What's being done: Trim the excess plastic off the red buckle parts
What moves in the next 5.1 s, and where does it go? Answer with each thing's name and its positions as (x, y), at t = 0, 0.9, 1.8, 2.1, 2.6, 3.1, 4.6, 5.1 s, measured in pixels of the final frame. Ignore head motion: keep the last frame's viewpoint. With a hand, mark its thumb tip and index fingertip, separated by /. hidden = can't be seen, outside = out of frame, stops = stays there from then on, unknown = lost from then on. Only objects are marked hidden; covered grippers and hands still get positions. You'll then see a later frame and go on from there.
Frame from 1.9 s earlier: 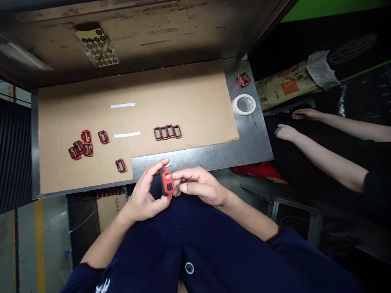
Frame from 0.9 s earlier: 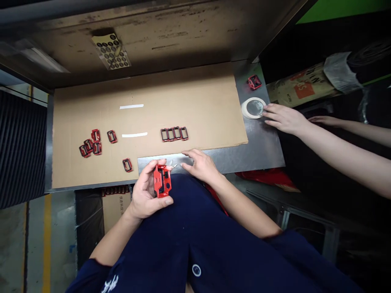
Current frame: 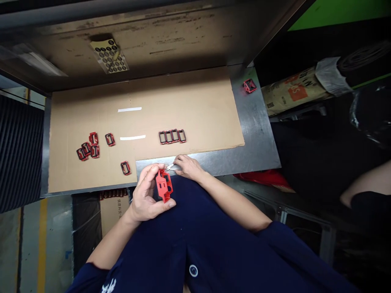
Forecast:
red and black buckle part: (164, 186) (177, 188) (175, 187) (175, 187) (175, 187) (175, 186) (156, 182) (166, 190)
small metal snips: (173, 168) (190, 189) (188, 189) (188, 189) (188, 190) (188, 192) (176, 166) (177, 164)
left hand: (174, 203)/(157, 166) (181, 200)/(176, 168) (181, 204)/(172, 169) (180, 201)/(171, 167) (180, 201)/(172, 168) (179, 200)/(174, 167) (166, 194)/(148, 170) (172, 194)/(160, 186)
right hand: (176, 171)/(172, 164) (188, 200)/(187, 200) (188, 200)/(185, 199) (188, 200)/(185, 199) (188, 201)/(184, 200) (186, 202)/(183, 200) (175, 170)/(171, 165) (170, 184)/(169, 191)

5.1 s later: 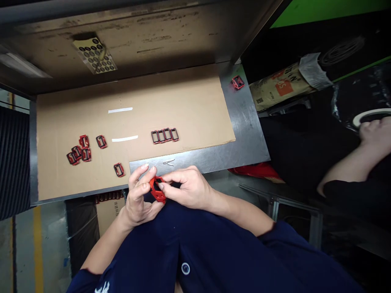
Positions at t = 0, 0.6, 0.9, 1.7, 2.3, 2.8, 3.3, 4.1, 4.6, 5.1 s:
red and black buckle part: (158, 190) (161, 193) (162, 194) (163, 194) (164, 195) (165, 197) stops
left hand: (164, 194)/(150, 186) (167, 197)/(152, 188) (166, 196)/(155, 187) (167, 199)/(158, 185) (168, 202)/(157, 183) (170, 205)/(161, 185) (170, 206)/(160, 185) (171, 207)/(161, 187) (169, 206)/(162, 185) (170, 205)/(163, 185)
right hand: (161, 184)/(160, 191) (169, 187)/(165, 197) (169, 188)/(169, 198) (173, 188)/(176, 199) (175, 187)/(165, 190) (168, 186)/(177, 200) (167, 188)/(173, 200) (166, 187)/(178, 200) (168, 187)/(179, 198) unknown

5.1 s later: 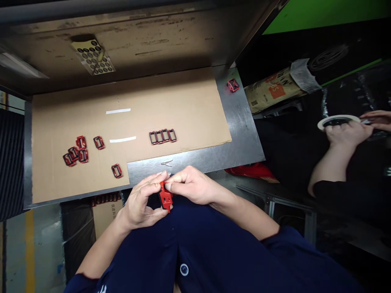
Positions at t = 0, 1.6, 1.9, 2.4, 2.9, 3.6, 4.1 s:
red and black buckle part: (166, 197) (166, 254) (163, 214) (157, 199) (155, 195) (153, 187) (108, 175)

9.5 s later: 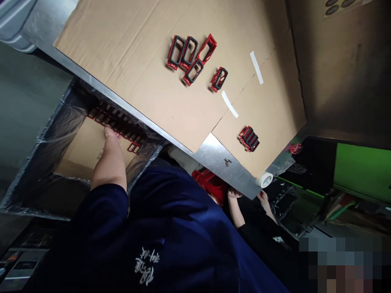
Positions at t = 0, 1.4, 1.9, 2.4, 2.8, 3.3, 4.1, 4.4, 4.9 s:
red and black buckle part: (254, 145) (254, 145) (256, 140) (259, 154) (272, 171) (302, 213) (301, 214) (299, 213) (303, 215)
red and black buckle part: (250, 141) (250, 141) (250, 141) (261, 152) (280, 165) (304, 206) (306, 218) (301, 211) (305, 215)

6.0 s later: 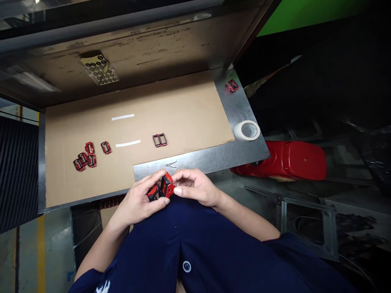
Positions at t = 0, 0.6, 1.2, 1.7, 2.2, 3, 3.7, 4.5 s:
red and black buckle part: (153, 193) (156, 195) (155, 196) (154, 191) (141, 183) (152, 187) (155, 189) (160, 193)
left hand: (165, 200)/(165, 171) (168, 200)/(166, 172) (167, 200)/(167, 172) (166, 195)/(165, 169) (148, 173)/(153, 179) (171, 196)/(161, 168) (172, 196)/(163, 166) (166, 193)/(168, 167)
right hand: (174, 191)/(169, 185) (170, 182)/(175, 189) (175, 181)/(168, 186) (169, 191)/(165, 186) (169, 189)/(166, 187) (169, 188)/(164, 190) (170, 188)/(166, 190) (171, 184)/(167, 185)

